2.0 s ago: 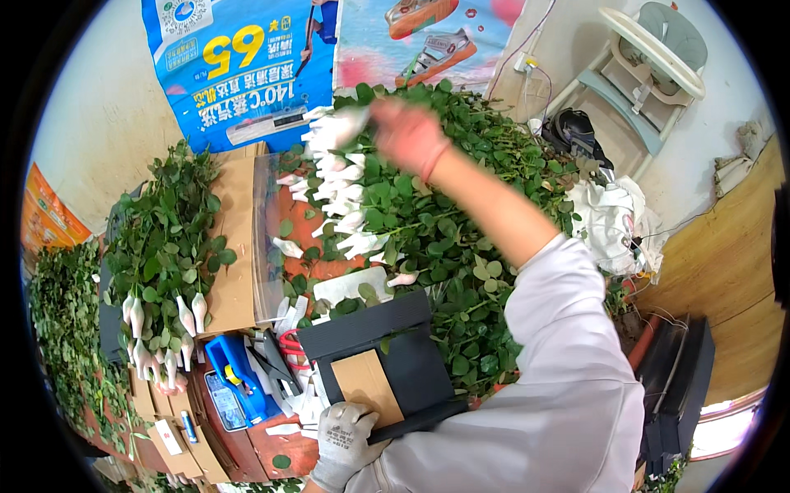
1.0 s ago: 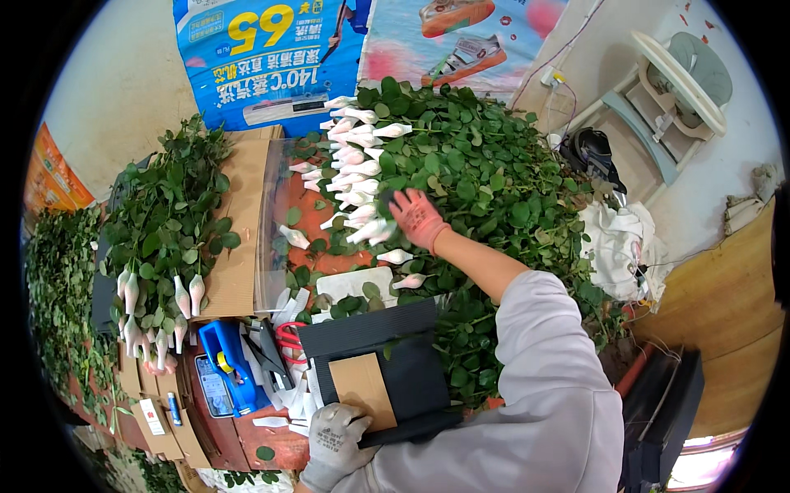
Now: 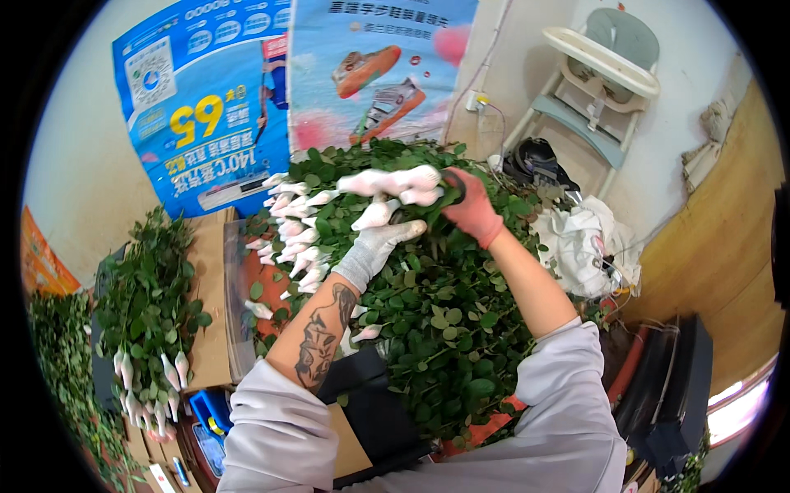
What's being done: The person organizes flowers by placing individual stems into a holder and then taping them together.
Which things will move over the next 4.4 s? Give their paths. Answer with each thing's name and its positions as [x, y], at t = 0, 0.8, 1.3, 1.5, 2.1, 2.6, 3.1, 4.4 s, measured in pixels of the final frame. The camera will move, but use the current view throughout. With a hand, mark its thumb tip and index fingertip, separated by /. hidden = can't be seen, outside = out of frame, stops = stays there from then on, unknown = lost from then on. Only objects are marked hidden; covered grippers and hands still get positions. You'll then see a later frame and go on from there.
bunch of pink roses: [438, 203] [641, 178] [653, 149] [631, 101] [378, 108] [598, 91] [518, 182] [547, 169]
left hand: [423, 224]/[405, 185] [347, 279]/[344, 247] [321, 264]/[321, 244] [282, 244]/[281, 221] [261, 301]/[257, 278] [295, 269]/[293, 244] [343, 330]/[344, 307] [380, 336]/[390, 315]
right hand: [438, 209]/[441, 169] [683, 171]/[679, 156] [724, 157]/[715, 131] [694, 92]/[685, 70] [385, 99]/[369, 78] [651, 60]/[658, 51] [534, 173]/[507, 149] [553, 155]/[573, 139]

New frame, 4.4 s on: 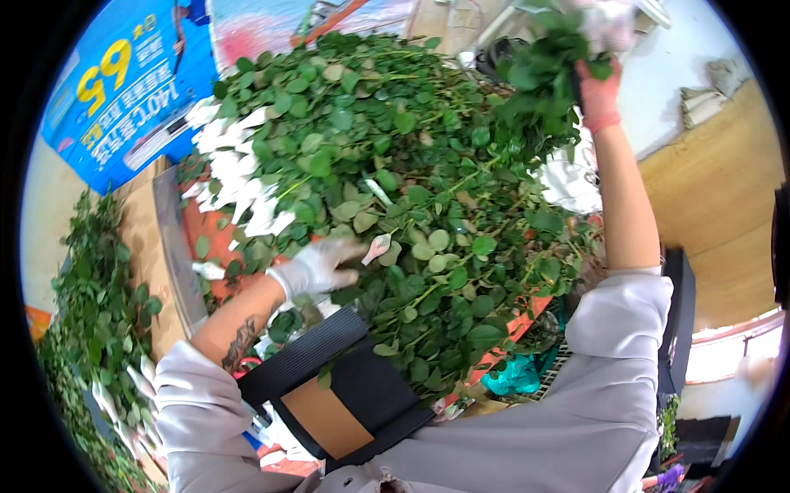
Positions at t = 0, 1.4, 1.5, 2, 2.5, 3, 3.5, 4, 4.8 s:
bunch of pink roses: [555, 71] [691, 59] [686, 63] [484, 95] [333, 163] [421, 109] [643, 151] [660, 127] [410, 466]
single rose with foam net: [438, 210] [287, 96] [282, 37] [251, 62] hidden hidden hidden hidden hidden
single rose with foam net: hidden hidden hidden hidden [259, 151] [235, 145] [251, 103] outside hidden
left hand: [355, 276]/[364, 247] [214, 149]/[210, 145] [227, 90]/[226, 53] [296, 217]/[279, 193] [277, 224]/[295, 209] [195, 180]/[191, 174] [189, 167]/[186, 160] [233, 30]/outside outside

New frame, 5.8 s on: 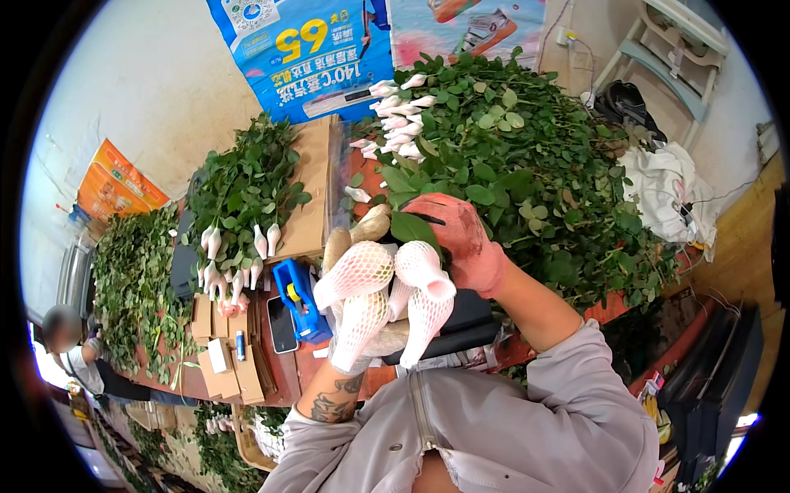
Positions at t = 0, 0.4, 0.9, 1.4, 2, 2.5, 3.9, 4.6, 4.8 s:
bunch of pink roses: [410, 246] [444, 244] [467, 243] [485, 201] [463, 254] [405, 268] [483, 291] [472, 282] [476, 290]
white foam net sleeve: hidden hidden hidden hidden hidden hidden hidden [382, 310] [397, 331]
left hand: [338, 238]/[381, 214] [477, 312]/[386, 197] [498, 307]/[401, 196] [508, 257]/[434, 142] [493, 308]/[456, 228] [422, 360]/[356, 294] [409, 363]/[402, 330] [392, 323]/[374, 287] [390, 339]/[381, 309]
right hand: [420, 269]/[397, 228] [425, 264]/[428, 200] [449, 242]/[448, 192] [480, 206]/[435, 183] [473, 246]/[436, 197] [417, 294]/[389, 259] [463, 303]/[441, 270] [479, 255]/[465, 236] [473, 263]/[465, 251]

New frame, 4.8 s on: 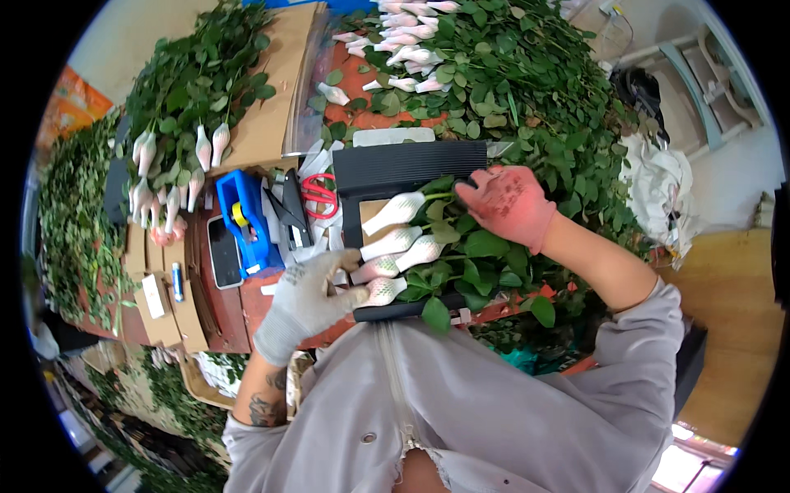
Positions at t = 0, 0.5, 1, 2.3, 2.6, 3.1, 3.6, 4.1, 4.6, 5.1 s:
bunch of pink roses: [475, 244] [475, 240] [473, 236] [471, 237] [466, 237] [466, 229] [467, 229] [463, 235] [461, 234] [453, 224]
left hand: [364, 293]/[353, 251] [379, 281]/[378, 234] [378, 269]/[370, 222] [363, 272]/[367, 257] [348, 257]/[354, 253] [358, 240]/[356, 248] [364, 237]/[353, 238] [363, 293]/[352, 282] [356, 281]/[354, 290] [348, 250]/[346, 254]
right hand: [473, 209]/[466, 191] [461, 253]/[458, 233] [461, 240]/[458, 217] [426, 294]/[423, 281] [421, 289]/[421, 272] [435, 290]/[422, 269] [433, 295]/[419, 269] [427, 291]/[420, 275] [431, 293]/[418, 267] [422, 281]/[411, 261]

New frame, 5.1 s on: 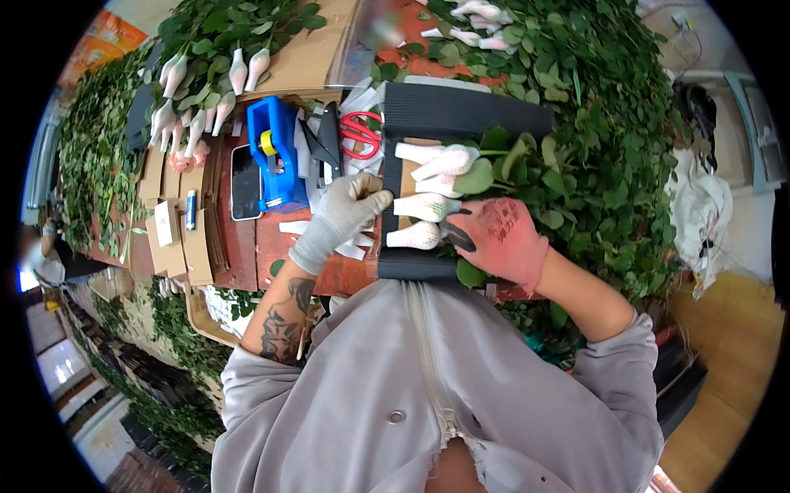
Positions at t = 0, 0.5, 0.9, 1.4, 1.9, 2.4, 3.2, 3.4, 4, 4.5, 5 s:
bunch of pink roses: [506, 194] [517, 200] [498, 199] [497, 198] [522, 199] [524, 208] [522, 206] [522, 206] [516, 208] [514, 215] [531, 214]
white foam net sleeve: [415, 235] [415, 235] [415, 235] [415, 235] [415, 235] [424, 240] [333, 209] stops
white foam net sleeve: [423, 207] [432, 214] [432, 214] [432, 214] [432, 214] [432, 214] [432, 214] [418, 222] [422, 220] [370, 211] [292, 236]
left hand: [387, 197]/[384, 201] [313, 276]/[309, 263] [312, 279]/[309, 269] [312, 282]/[305, 268] [318, 273]/[312, 253] [391, 240]/[390, 229] [421, 278]/[438, 257] [420, 275]/[436, 257] [397, 225]/[398, 217] [340, 212]/[341, 206] [437, 274]/[441, 228]
right hand: [460, 246]/[454, 223] [489, 252]/[477, 231] [481, 249]/[465, 226] [480, 248]/[461, 224] [485, 256]/[476, 232] [468, 257]/[464, 229] [472, 247]/[467, 213] [467, 246]/[455, 216] [466, 245]/[458, 215] [462, 239]/[453, 217] [478, 239]/[478, 210]

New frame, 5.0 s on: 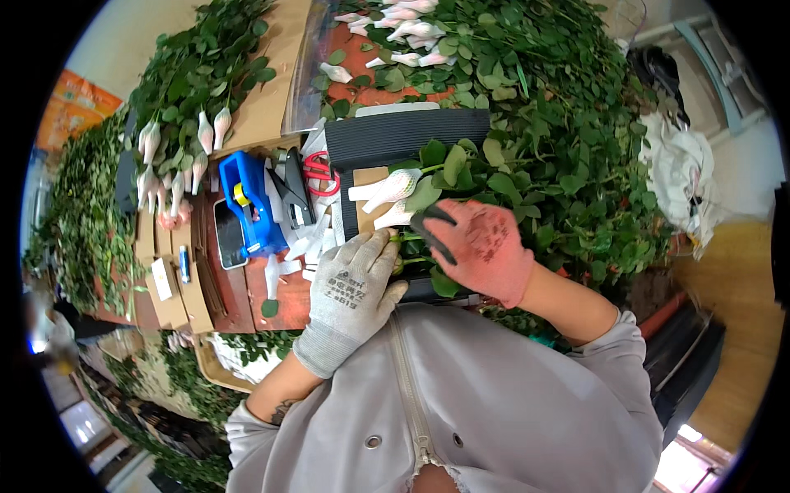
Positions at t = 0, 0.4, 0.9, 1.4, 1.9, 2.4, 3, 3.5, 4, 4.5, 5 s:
white foam net sleeve: [272, 274] [250, 293] stops
white foam net sleeve: [394, 217] [394, 210] [380, 213] [381, 213] [287, 191] [277, 208] stops
white foam net sleeve: [369, 191] [369, 191] [369, 191] [369, 191] [369, 191] [369, 191] [372, 186] [381, 189] [379, 194] [337, 189] [311, 232]
left hand: [402, 286]/[395, 242] [403, 283]/[396, 248] [399, 280]/[395, 244] [360, 219]/[358, 210] [287, 218]/[288, 200] [404, 271]/[392, 219] [405, 268]/[394, 221] [404, 266]/[394, 219] [351, 204]/[354, 191] [303, 196]/[310, 184] [405, 249]/[392, 202]
right hand: [435, 245]/[427, 217] [441, 213]/[435, 198] [422, 236]/[410, 207] [426, 230]/[407, 205] [421, 222]/[404, 208] [434, 196]/[412, 167] [429, 173]/[416, 139] [430, 205]/[417, 177] [429, 204]/[409, 178] [430, 200]/[410, 180] [430, 214]/[411, 190]

